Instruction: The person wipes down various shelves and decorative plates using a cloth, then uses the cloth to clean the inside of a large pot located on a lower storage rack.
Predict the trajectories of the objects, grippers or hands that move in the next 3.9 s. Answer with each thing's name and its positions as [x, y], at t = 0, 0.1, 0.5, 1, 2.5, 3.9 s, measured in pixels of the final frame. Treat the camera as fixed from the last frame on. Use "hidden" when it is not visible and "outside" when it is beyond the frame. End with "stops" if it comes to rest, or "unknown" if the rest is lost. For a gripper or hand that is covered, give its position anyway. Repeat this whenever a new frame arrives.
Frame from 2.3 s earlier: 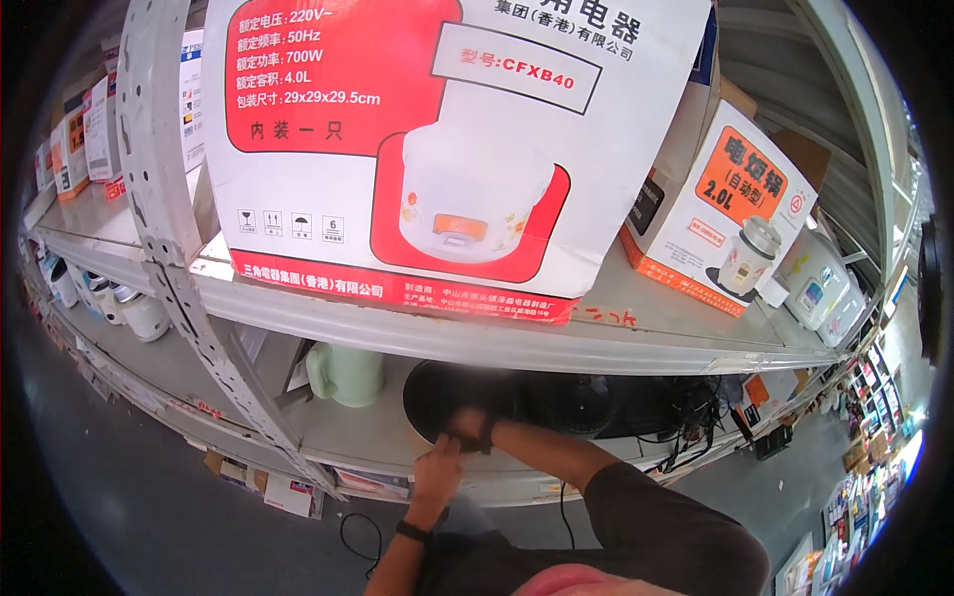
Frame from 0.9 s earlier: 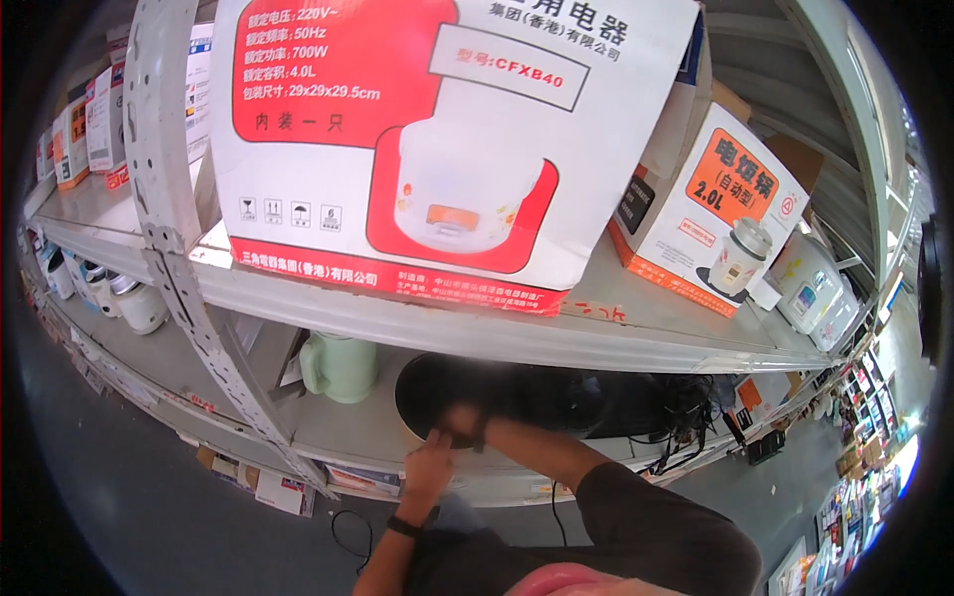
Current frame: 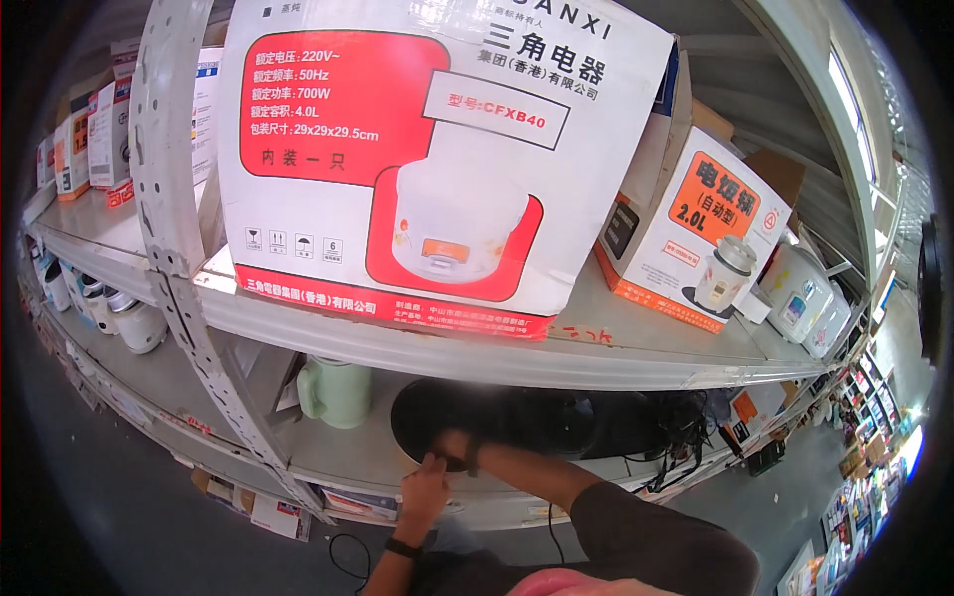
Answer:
large pot with black interior: [446, 422] [437, 422] [441, 422] [440, 422] [444, 420] [429, 438]

